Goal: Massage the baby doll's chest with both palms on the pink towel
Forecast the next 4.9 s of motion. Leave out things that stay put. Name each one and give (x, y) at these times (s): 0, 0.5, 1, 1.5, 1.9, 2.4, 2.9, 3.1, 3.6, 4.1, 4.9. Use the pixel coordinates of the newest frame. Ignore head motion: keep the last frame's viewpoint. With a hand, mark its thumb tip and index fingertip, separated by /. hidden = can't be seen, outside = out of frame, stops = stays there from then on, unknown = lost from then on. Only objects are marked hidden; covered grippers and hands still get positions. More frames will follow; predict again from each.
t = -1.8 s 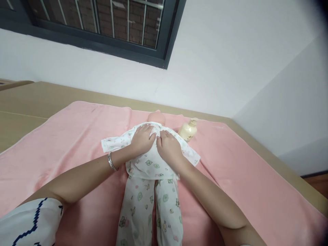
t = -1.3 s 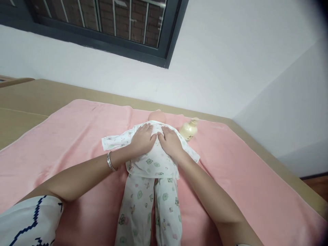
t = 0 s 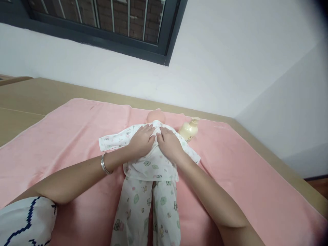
left hand: (153, 133)/(155, 127) (154, 136)/(156, 130) (153, 132)/(154, 126) (153, 131)/(153, 126) (154, 136)/(156, 131) (154, 136)/(155, 129) (153, 130)/(153, 123) (153, 130)/(154, 124) (154, 133)/(154, 126) (152, 132)/(153, 127) (155, 140)/(156, 131)
right hand: (158, 133)/(156, 132) (159, 130)/(156, 129) (159, 136)/(159, 136) (158, 138)/(158, 132) (158, 133)/(160, 128) (158, 133)/(158, 127) (157, 137)/(156, 130) (156, 133)/(157, 125) (157, 130)/(158, 125) (158, 132)/(157, 133) (160, 131)/(161, 125)

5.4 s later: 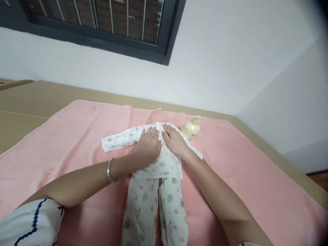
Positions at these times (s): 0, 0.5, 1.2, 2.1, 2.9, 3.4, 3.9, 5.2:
left hand: (159, 139)/(159, 130) (155, 131)/(155, 125) (153, 130)/(156, 126) (168, 112)/(174, 115) (171, 114)/(190, 125) unknown
right hand: (164, 130)/(160, 129) (162, 134)/(160, 128) (158, 137)/(156, 127) (193, 121)/(195, 108) (169, 135)/(170, 117) (146, 180)/(146, 145) (134, 217)/(133, 169) (157, 137)/(160, 126)

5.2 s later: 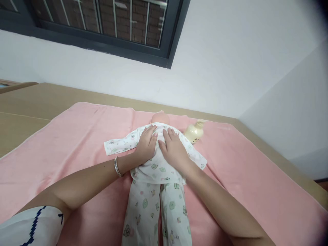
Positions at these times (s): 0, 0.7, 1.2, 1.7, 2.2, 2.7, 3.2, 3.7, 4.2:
left hand: (156, 133)/(158, 126) (156, 134)/(155, 127) (161, 142)/(159, 131) (161, 142)/(160, 130) (162, 143)/(162, 132) (162, 143)/(161, 131) (160, 142)/(160, 131) (157, 131)/(155, 126) (159, 134)/(160, 128)
right hand: (159, 141)/(161, 129) (159, 143)/(160, 132) (162, 135)/(161, 128) (165, 136)/(163, 130) (166, 133)/(163, 127) (167, 134)/(164, 127) (164, 136)/(163, 128) (163, 139)/(163, 132) (163, 142)/(163, 133)

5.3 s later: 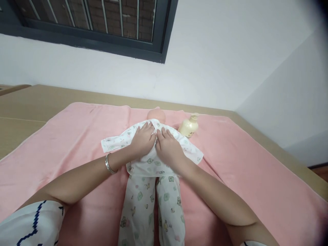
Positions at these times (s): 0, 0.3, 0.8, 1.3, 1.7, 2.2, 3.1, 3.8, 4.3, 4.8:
right hand: (158, 139)/(158, 129) (159, 133)/(159, 125) (159, 133)/(159, 124) (157, 132)/(159, 123) (157, 138)/(156, 129) (157, 137)/(160, 127) (159, 131)/(159, 124) (157, 130)/(156, 123) (158, 131)/(156, 129) (159, 128)/(159, 130)

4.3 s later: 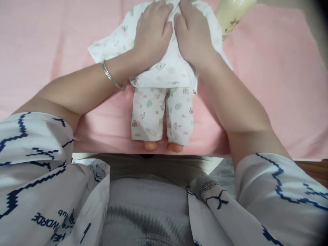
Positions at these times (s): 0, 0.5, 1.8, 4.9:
baby doll in white patterned pajamas: (167, 61) (167, 64) (168, 73) (168, 73)
left hand: (165, 23)/(173, 12) (165, 23)/(173, 17) outside unknown
right hand: (180, 13)/(174, 16) (182, 5)/(180, 18) outside unknown

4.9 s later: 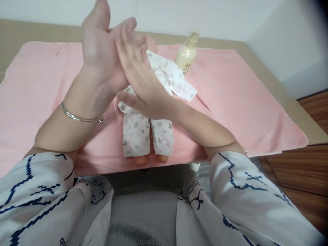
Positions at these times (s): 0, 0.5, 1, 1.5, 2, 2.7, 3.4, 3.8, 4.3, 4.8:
left hand: (96, 11)/(148, 25) (127, 18)/(173, 12) unknown
right hand: (119, 89)/(112, 36) (123, 53)/(135, 14) (136, 62)/(133, 24) (146, 68)/(145, 57) (148, 69)/(151, 58) (150, 65)/(152, 56) (151, 67)/(153, 59) (151, 64)/(153, 58) (151, 69)/(147, 65) (151, 66)/(151, 57)

